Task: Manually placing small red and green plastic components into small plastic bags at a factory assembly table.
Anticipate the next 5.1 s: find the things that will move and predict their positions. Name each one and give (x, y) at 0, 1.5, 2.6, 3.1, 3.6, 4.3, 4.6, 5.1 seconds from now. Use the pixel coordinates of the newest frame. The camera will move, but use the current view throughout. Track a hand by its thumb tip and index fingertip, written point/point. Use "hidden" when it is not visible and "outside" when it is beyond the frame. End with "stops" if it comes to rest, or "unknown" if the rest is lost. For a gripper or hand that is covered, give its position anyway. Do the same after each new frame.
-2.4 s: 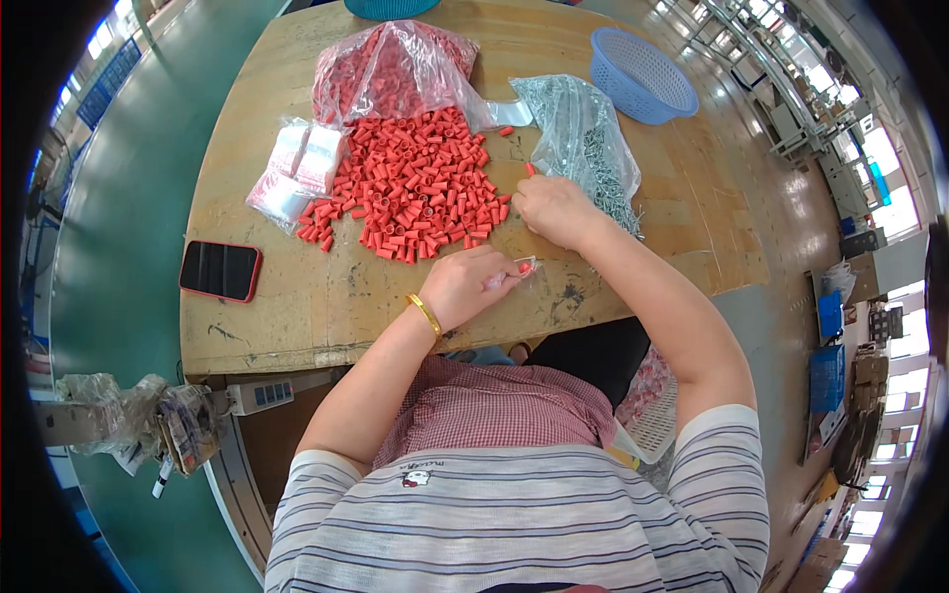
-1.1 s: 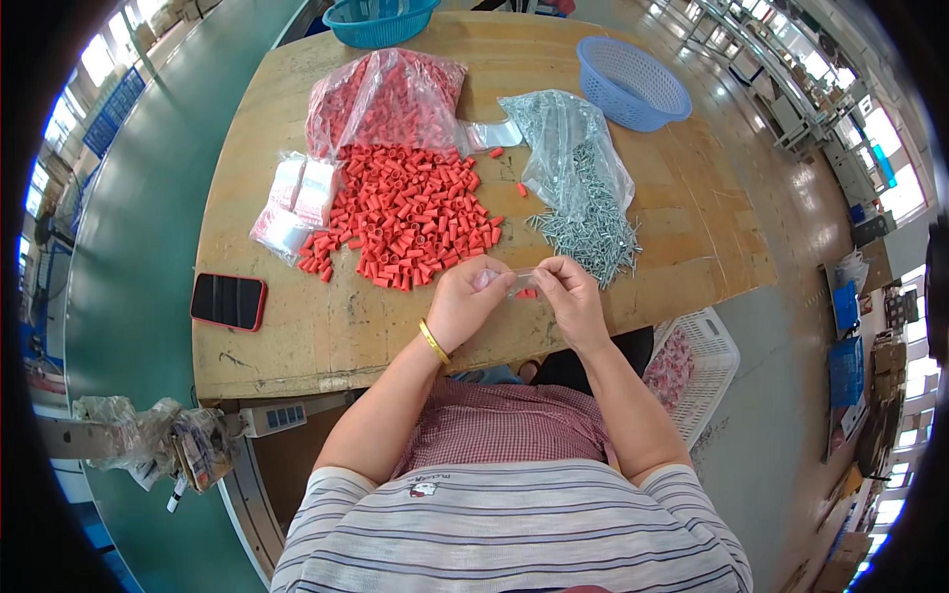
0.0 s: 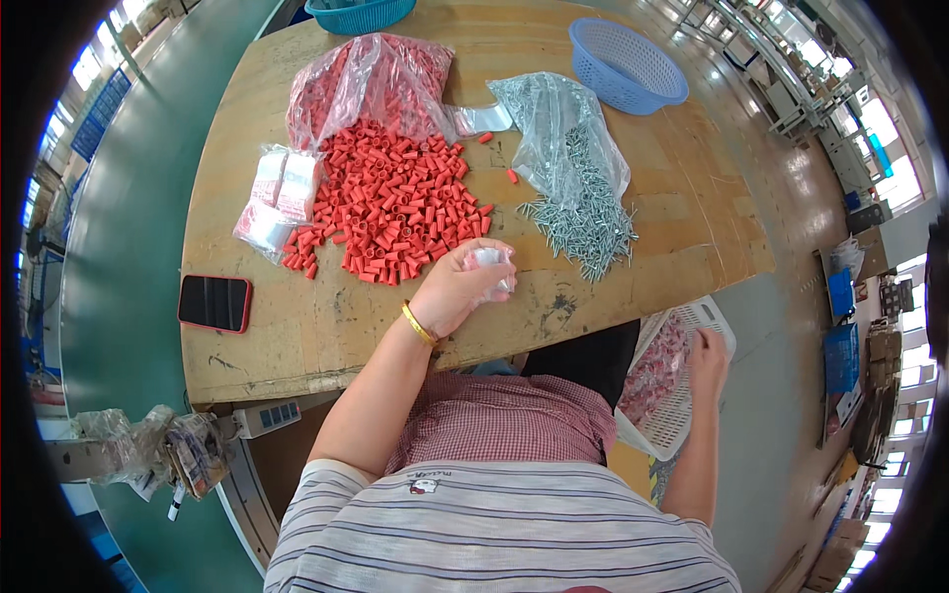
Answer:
stack of small clear zip bags: (492, 270) (495, 275) (507, 286) (508, 296) (499, 283) (501, 287) (509, 301) (500, 296)
small clear zip bag: hidden (520, 300) (533, 307) (536, 316) (533, 295) (526, 292) (529, 294) (534, 294)
left hand: (506, 270)/(508, 252) (522, 275)/(521, 275) (533, 296)/(529, 289) (531, 300)/(524, 294) (526, 293)/(526, 293) (520, 291)/(516, 283) (515, 302)/(525, 287) (520, 297)/(517, 287)
right hand: (695, 336)/(698, 334) (532, 284)/(532, 284) (538, 286)/(538, 287) (538, 291)/(539, 293) (544, 275)/(541, 278) (539, 290)/(545, 289) (540, 293)/(545, 293) (572, 259)/(571, 253)

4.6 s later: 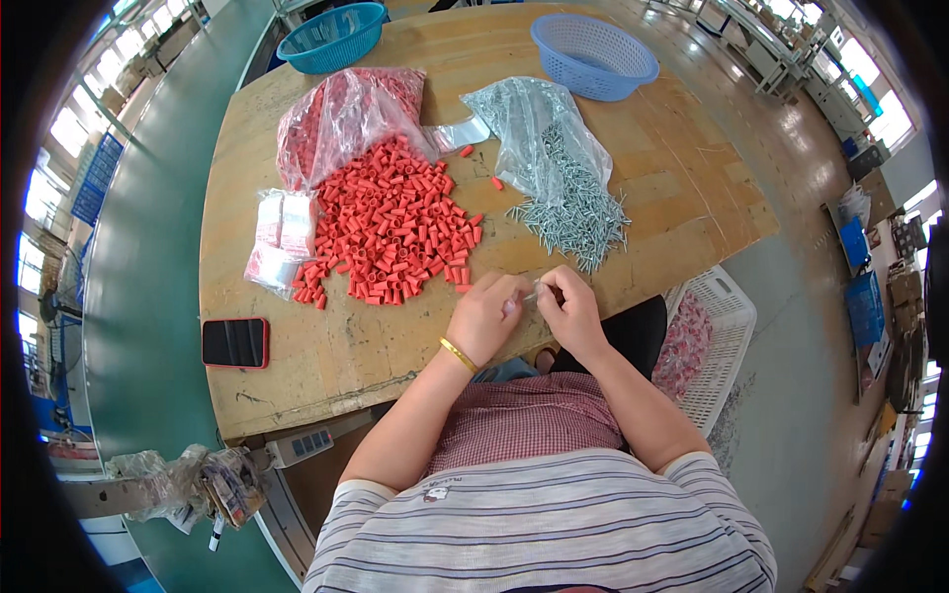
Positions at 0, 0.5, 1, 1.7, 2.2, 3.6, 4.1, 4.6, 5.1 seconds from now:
stack of small clear zip bags: (512, 304) (502, 300) (505, 299) (503, 297) (493, 299) (479, 307) (486, 311) hidden hidden
small clear zip bag: (531, 294) (535, 294) (535, 296) (522, 293) (515, 292) (507, 302) (502, 298) (503, 316) (505, 313)
small red plastic cap: hidden hidden hidden hidden hidden (487, 242) (508, 278) (508, 284) (513, 285)
left hand: (518, 303)/(525, 287) (522, 298)/(517, 289) (524, 298)/(520, 291) (506, 293)/(509, 282) (502, 295)/(502, 287) (496, 305)/(492, 298) (496, 301)/(497, 292) stops
right hand: (542, 291)/(546, 291) (568, 253)/(566, 248) (549, 255)/(552, 251) (531, 273)/(528, 266) (526, 275)/(524, 268) (495, 250)/(490, 241) (522, 280)/(512, 267) (521, 285)/(514, 278) (527, 283)/(519, 279)

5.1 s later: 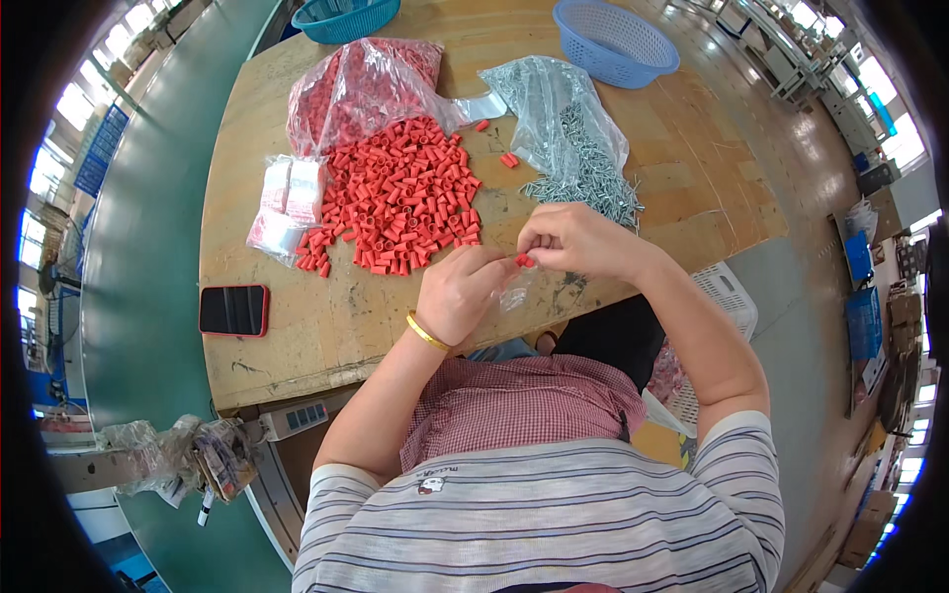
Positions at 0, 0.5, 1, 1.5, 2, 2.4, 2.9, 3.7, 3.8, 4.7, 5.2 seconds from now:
stack of small clear zip bags: hidden hidden hidden hidden hidden hidden (478, 271) (474, 251) (474, 252) (492, 251) (485, 253)
small clear zip bag: (515, 289) (519, 281) (521, 270) (508, 282) (516, 269) (511, 276) (508, 265) (514, 254) (516, 261) (524, 266) (678, 295)
small red plastic cap: hidden (532, 251) (530, 247) (519, 255) (514, 251) (517, 257) (508, 252) (515, 251) (521, 262) (521, 265) hidden
left hand: (510, 279)/(516, 267) (511, 276)/(517, 263) (510, 271)/(512, 261) (503, 271)/(509, 259) (503, 270)/(506, 260) (504, 271)/(510, 260) (493, 258)/(496, 250) (499, 256)/(500, 243) (501, 253)/(499, 238) (520, 250)/(520, 247) (486, 238)/(501, 215)
right hand: (539, 260)/(531, 255) (546, 252)/(537, 245) (547, 251)/(540, 242) (536, 263)/(525, 253) (538, 246)/(525, 236) (530, 259)/(526, 250) (540, 283)/(533, 274) (538, 244)/(533, 235) (533, 254)/(527, 248) (532, 249)/(529, 252) (690, 277)/(686, 283)

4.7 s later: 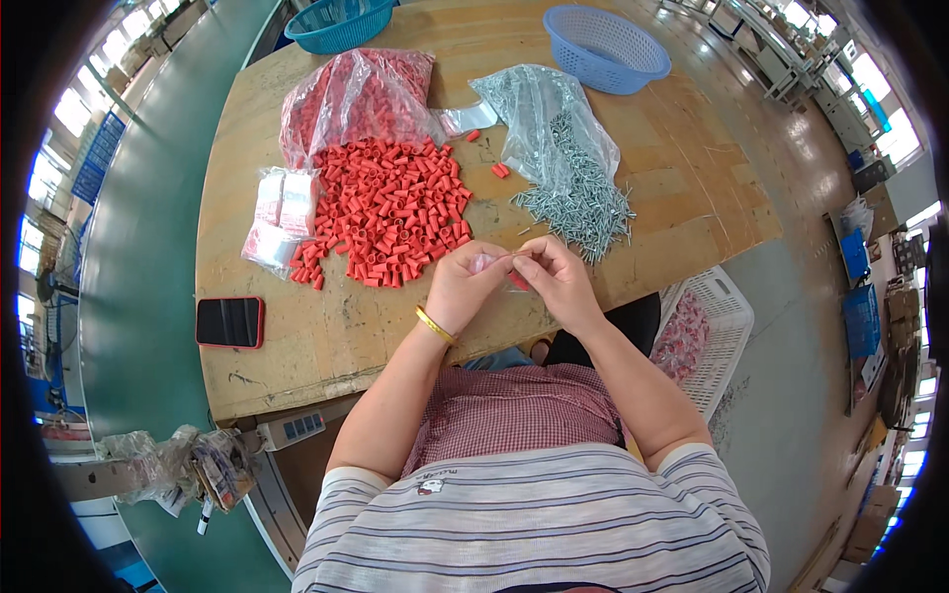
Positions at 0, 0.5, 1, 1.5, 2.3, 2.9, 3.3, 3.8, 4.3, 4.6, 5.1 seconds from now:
stack of small clear zip bags: (483, 262) (477, 265) (488, 268) (494, 265) (478, 277) (467, 265) (481, 282) (483, 277) (490, 284) stops
small clear zip bag: (516, 277) (672, 302) hidden hidden hidden hidden hidden hidden hidden hidden hidden
small clear zip bag: hidden hidden hidden (514, 261) (536, 235) (500, 256) (510, 285) (514, 284) (519, 286) (527, 287) (526, 282)
left hand: (512, 261)/(512, 258) (477, 250)/(492, 226) (493, 267)/(506, 239) (495, 267)/(507, 235) (501, 269)/(495, 265) (501, 267)/(503, 263) (512, 287)/(509, 279) stops
right hand: (523, 260)/(521, 263) (683, 284)/(680, 290) (554, 279)/(556, 273) (524, 271)/(525, 275) (548, 255)/(554, 255) (519, 273)/(523, 258) (520, 273)/(521, 267) (529, 269)/(524, 271) (526, 277)/(523, 278) (533, 270)/(526, 272) (531, 269)/(526, 270)

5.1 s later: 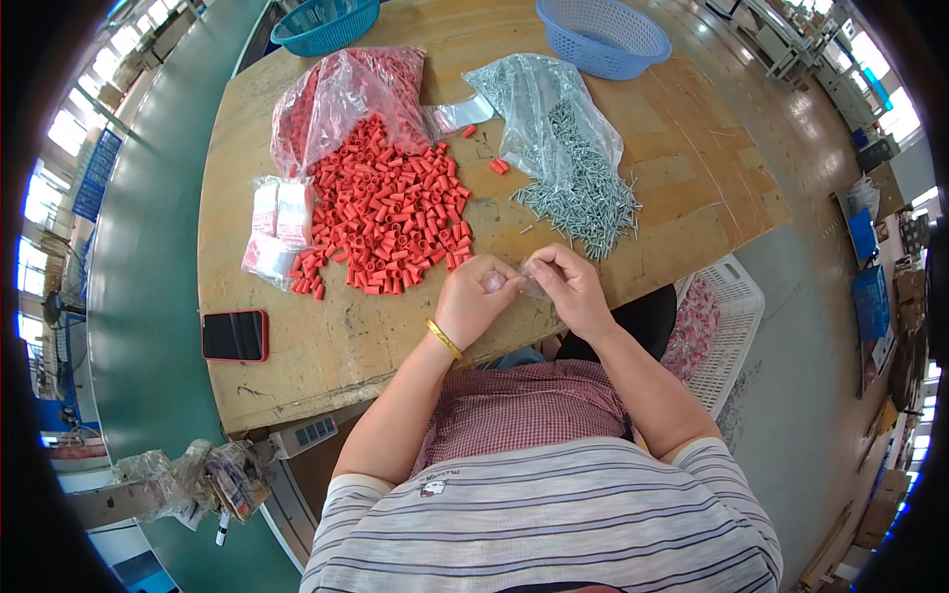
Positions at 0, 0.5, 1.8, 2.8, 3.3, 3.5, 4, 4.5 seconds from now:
stack of small clear zip bags: (492, 280) (487, 286) (499, 288) (508, 287) (502, 293) (509, 302) (504, 298) (499, 295)
small clear zip bag: (529, 282) (532, 278) (526, 267) (525, 268) (524, 269) (532, 264) (522, 305) (528, 289)
left hand: (523, 287)/(512, 282) (519, 286)/(518, 279) (518, 281)/(513, 273) (521, 282)/(514, 276) (511, 287)/(517, 273) (519, 295)/(524, 281) (511, 312)/(510, 301) (505, 290)/(503, 280)
right hand: (534, 269)/(529, 269) (538, 262)/(530, 266) (529, 282)/(536, 277) (531, 287)/(538, 280) (534, 277)/(536, 276) (538, 272)/(540, 276) (482, 255)/(477, 243) (517, 257)/(519, 244)

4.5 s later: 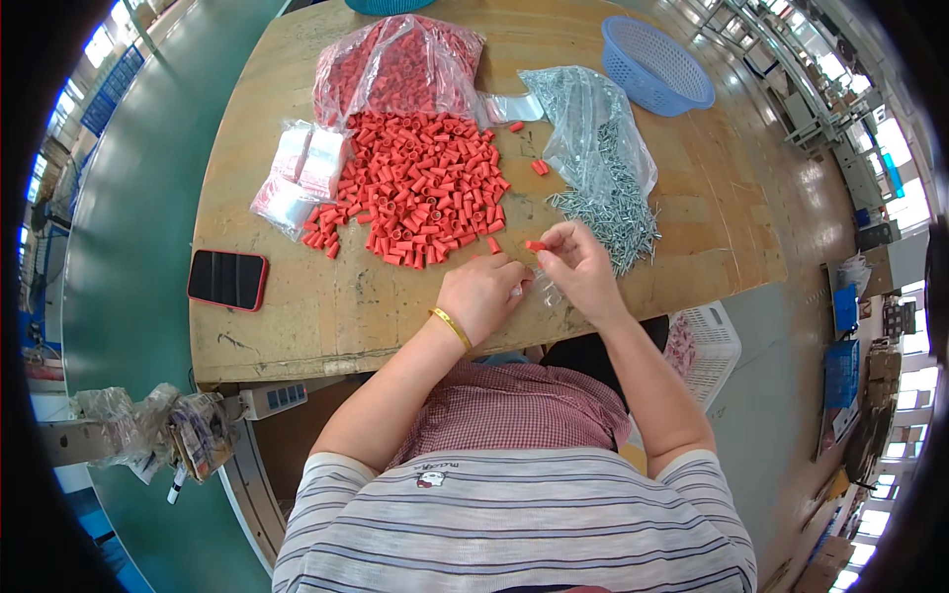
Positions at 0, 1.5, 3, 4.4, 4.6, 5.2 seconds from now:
stack of small clear zip bags: (516, 291) (524, 293) (518, 276) (502, 261) (507, 254) (523, 270)
small clear zip bag: (546, 291) (551, 293) (549, 278) (547, 271) (541, 270) hidden
small red plastic caps: (535, 246) (548, 277) (538, 267) (545, 279) (538, 277) hidden
left hand: (524, 287)/(523, 277) (529, 290)/(536, 278) (531, 272)/(533, 265) (537, 263)/(538, 258) (540, 262)/(539, 251) (533, 270)/(548, 246)
right hand: (542, 257)/(547, 246) (562, 282)/(560, 270) (556, 256)/(553, 251) (562, 262)/(563, 263) (555, 263)/(556, 264) (706, 346)/(708, 346)

